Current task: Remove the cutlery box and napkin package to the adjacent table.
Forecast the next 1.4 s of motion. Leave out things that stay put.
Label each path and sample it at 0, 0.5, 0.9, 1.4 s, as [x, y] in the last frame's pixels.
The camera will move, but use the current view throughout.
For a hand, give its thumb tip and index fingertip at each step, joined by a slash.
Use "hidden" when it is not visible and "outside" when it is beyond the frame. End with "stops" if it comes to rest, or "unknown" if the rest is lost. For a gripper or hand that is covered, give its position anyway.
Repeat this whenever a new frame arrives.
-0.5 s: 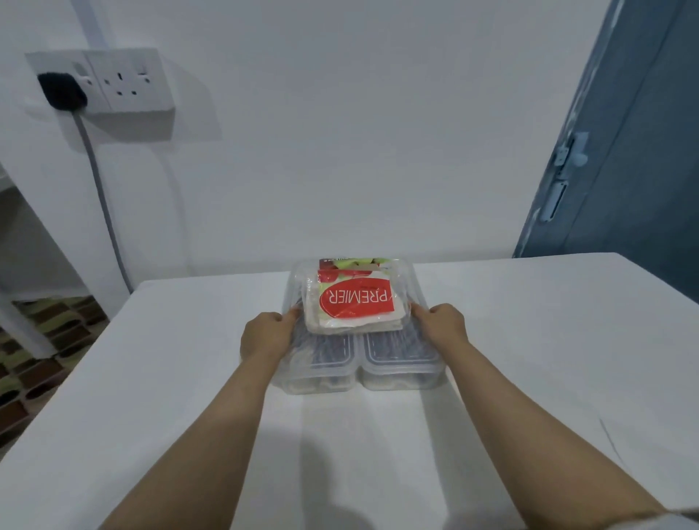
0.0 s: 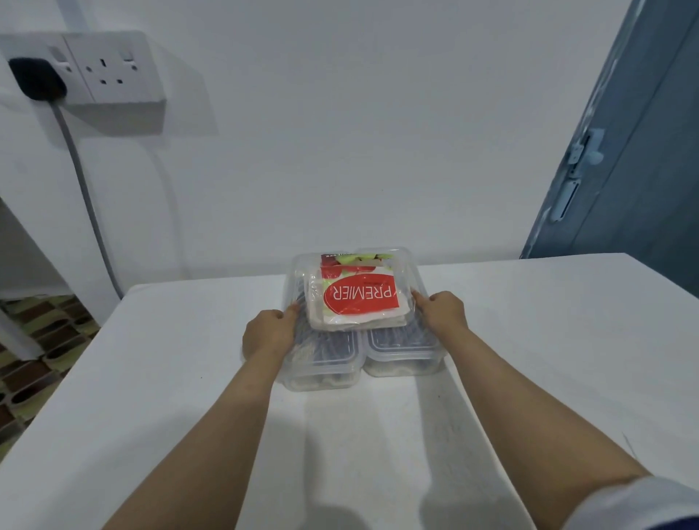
clear plastic cutlery box: [359, 322] [362, 313] [360, 306] [361, 304]
Premier napkin package: [358, 293] [360, 283] [358, 276] [358, 275]
left hand: [293, 301]/[283, 335] [294, 295]/[291, 326] [296, 287]/[291, 320] [294, 284]/[293, 318]
right hand: [412, 289]/[430, 315] [411, 282]/[431, 307] [411, 277]/[428, 298] [420, 273]/[433, 299]

